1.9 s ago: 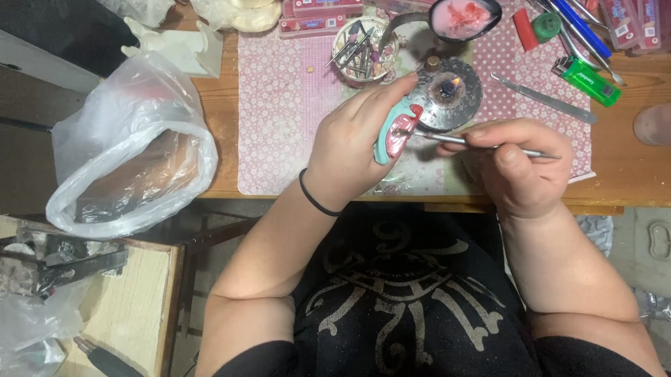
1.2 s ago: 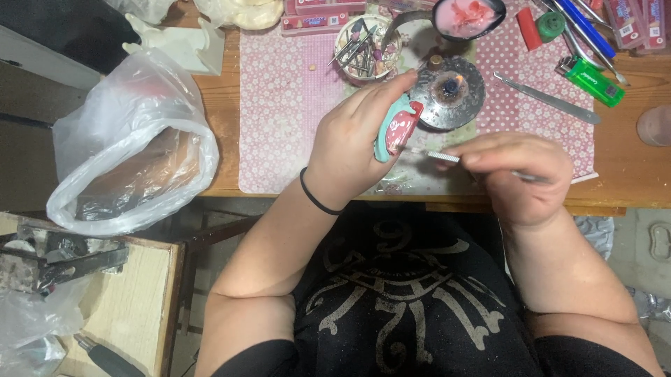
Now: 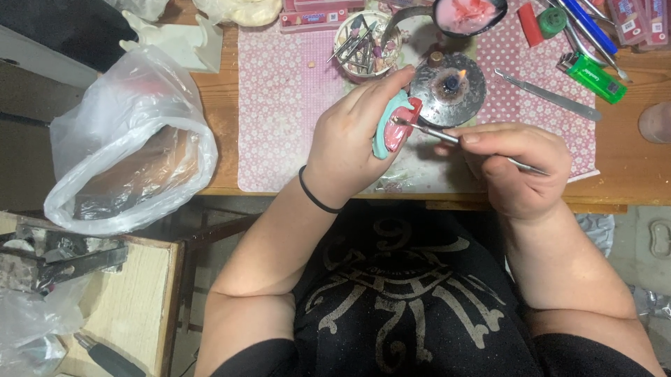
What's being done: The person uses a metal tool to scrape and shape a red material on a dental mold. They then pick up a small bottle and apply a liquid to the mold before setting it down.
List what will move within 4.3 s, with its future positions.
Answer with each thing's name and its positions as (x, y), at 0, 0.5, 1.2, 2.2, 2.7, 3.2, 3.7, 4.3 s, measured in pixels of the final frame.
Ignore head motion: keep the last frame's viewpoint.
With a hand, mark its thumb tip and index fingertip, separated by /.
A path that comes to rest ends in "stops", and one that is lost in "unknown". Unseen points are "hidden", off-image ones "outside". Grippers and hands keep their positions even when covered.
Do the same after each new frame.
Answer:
metal wax carving tool: (474, 147) (481, 136) (468, 166) (535, 68) (557, 108) (470, 107) (493, 121) (504, 114)
teal dental mold: (385, 121) (385, 122) (384, 122) (385, 104) (389, 105) (391, 126) (377, 133) (314, 113)
red wax denture piece: (402, 123) (402, 125) (401, 122) (394, 105) (393, 106) (408, 130) (425, 144) (435, 143)
left hand: (406, 118)/(411, 76) (401, 117)/(409, 76) (393, 129)/(409, 76) (403, 110)/(402, 64) (407, 125)/(409, 68) (424, 151)/(423, 95) (400, 188)/(387, 101) (321, 148)/(301, 77)
right hand: (488, 160)/(466, 145) (498, 155)/(482, 131) (483, 181)/(458, 168) (541, 74)/(525, 60) (543, 121)/(524, 97) (424, 122)/(449, 126) (446, 127)/(467, 141) (453, 133)/(483, 143)

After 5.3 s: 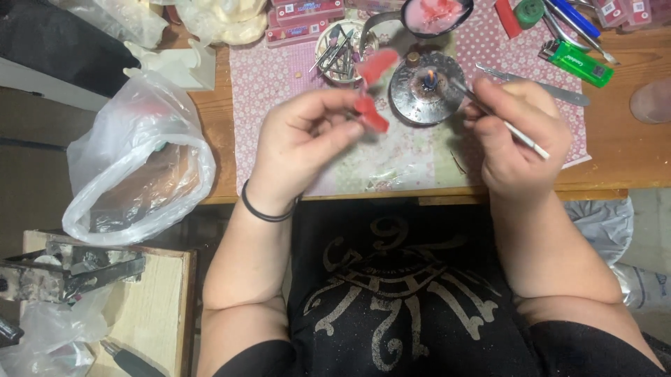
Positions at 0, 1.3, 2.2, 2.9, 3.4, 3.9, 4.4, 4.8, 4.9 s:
metal wax carving tool: (495, 115) (503, 101) (501, 101) (502, 100) (472, 133) (473, 127) stops
red wax denture piece: (371, 92) (366, 81) (369, 83) (375, 88) (390, 101) stops
left hand: (360, 127)/(369, 105) (362, 117)/(356, 92) (365, 119)/(359, 96) (370, 122)/(365, 98) (382, 135)/(380, 113) stops
right hand: (480, 118)/(481, 86) (508, 90)/(491, 92) (509, 91)/(492, 91) (511, 88)/(493, 89) (481, 136)/(465, 126) (482, 128)/(468, 121) stops

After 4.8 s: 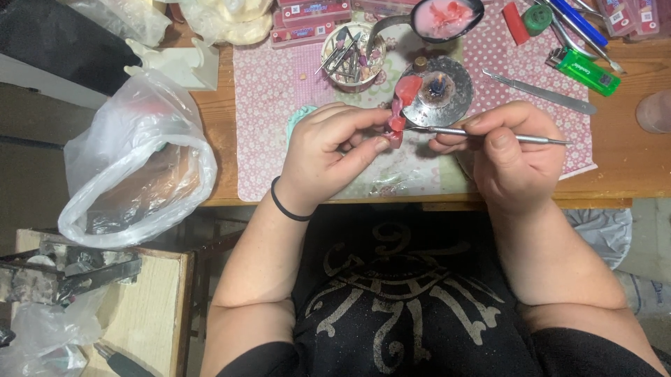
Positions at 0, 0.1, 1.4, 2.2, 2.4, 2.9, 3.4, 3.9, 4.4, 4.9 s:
metal wax carving tool: (484, 134) (484, 135) (484, 137) (545, 54) (544, 57) (495, 107) (462, 123) (473, 122) (485, 138) (511, 104)
red wax denture piece: (401, 111) (400, 111) (398, 110) (391, 106) (392, 107) (399, 130) (404, 146) (419, 145) (385, 136) (401, 96)
left hand: (388, 140)/(388, 117) (388, 140)/(388, 118) (388, 141)/(385, 116) (379, 137)/(378, 112) (380, 136)/(378, 111) (377, 153)/(387, 131) (381, 163)/(394, 145) (386, 153)/(377, 135) (380, 135)/(377, 123) (393, 79)/(400, 45)
right hand: (490, 135)/(475, 128) (490, 134)/(476, 127) (488, 139)/(473, 128) (538, 44)/(529, 39) (539, 46)/(530, 41) (467, 137)/(477, 113) (427, 154)/(453, 135) (437, 150)/(469, 128) (451, 140)/(450, 115) (511, 94)/(495, 90)

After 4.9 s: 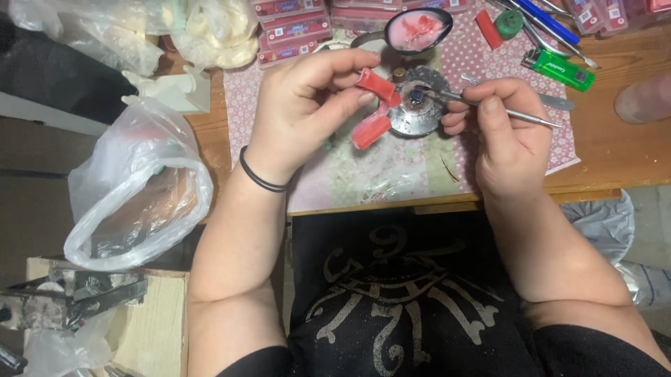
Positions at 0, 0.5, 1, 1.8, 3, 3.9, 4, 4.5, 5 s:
metal wax carving tool: (489, 107) (488, 106) (489, 107) (475, 128) (480, 127) (481, 127) (482, 126) (529, 53) (518, 63)
red wax denture piece: (380, 107) (377, 111) (378, 111) (380, 127) (380, 124) (379, 124) (380, 124) (376, 117) (369, 118)
left hand: (371, 92)/(374, 61) (367, 99)/(369, 67) (368, 98)/(372, 70) (374, 110)/(390, 91) (373, 109)/(385, 90) (373, 109)/(385, 87) (374, 110)/(384, 87) (366, 105)/(373, 78) (367, 104)/(371, 75)
right hand: (486, 98)/(472, 94) (485, 97)/(476, 95) (489, 96)/(476, 95) (482, 126)/(466, 121) (494, 124)/(477, 120) (492, 127)/(477, 120) (493, 125)/(476, 120) (528, 44)/(517, 39) (511, 57)/(506, 50)

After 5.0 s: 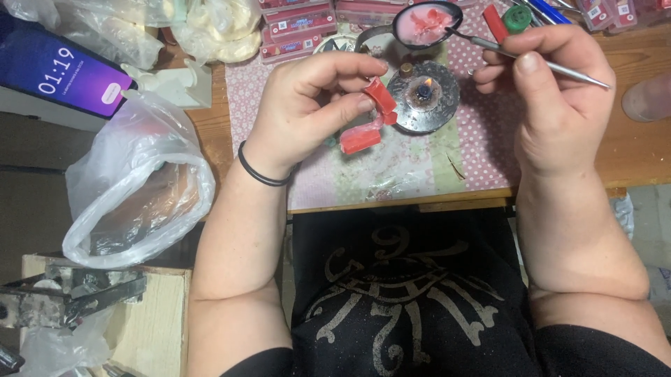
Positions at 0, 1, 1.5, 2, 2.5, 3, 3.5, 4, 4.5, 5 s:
metal wax carving tool: (527, 59) (502, 89) (500, 90) (500, 90) (511, 102) (482, 123) (481, 124) (487, 121) (491, 122) (492, 119)
red wax denture piece: (375, 114) (370, 118) (371, 123) (377, 131) (382, 138) (383, 144) (384, 144) stops
left hand: (373, 100)/(378, 70) (370, 97)/(368, 86) (372, 103)/(372, 90) (378, 114)/(374, 102) (385, 124)/(383, 116) (388, 131)/(386, 121) (389, 131)/(385, 123) stops
right hand: (521, 52)/(515, 45) (514, 74)/(491, 80) (511, 74)/(488, 80) (512, 75)/(490, 80) (529, 91)/(502, 95) (494, 123)/(472, 117) (491, 119)/(472, 116) (498, 117)/(479, 115) (501, 116)/(483, 116) (505, 116)/(485, 110)

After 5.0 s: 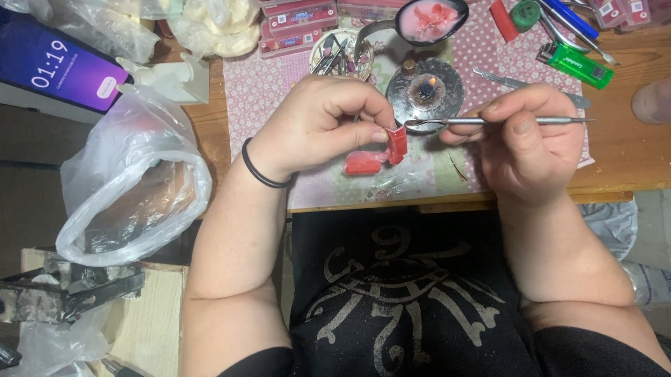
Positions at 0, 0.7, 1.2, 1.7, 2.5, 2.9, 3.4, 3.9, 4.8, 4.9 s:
metal wax carving tool: (497, 121) (531, 60) (419, 141) (431, 142) (500, 108) (501, 108) (502, 109) (503, 110) (502, 112) (501, 115)
red wax denture piece: (386, 151) (381, 127) (385, 120) (388, 135) (380, 123) (377, 125) stops
left hand: (391, 134)/(389, 129) (380, 108)/(376, 103) (380, 100)/(372, 98) (374, 171)/(369, 133) (373, 149)/(367, 123) (368, 150)/(364, 123) (370, 151)/(366, 126) stops
right hand: (511, 119)/(490, 112) (527, 52)/(512, 46) (379, 173)/(406, 157) (390, 162)/(421, 154) (501, 97)/(479, 93) (507, 96)/(486, 94) (507, 97)/(487, 96) (508, 97)/(487, 96) (506, 100)/(487, 96) (505, 103)/(485, 103)

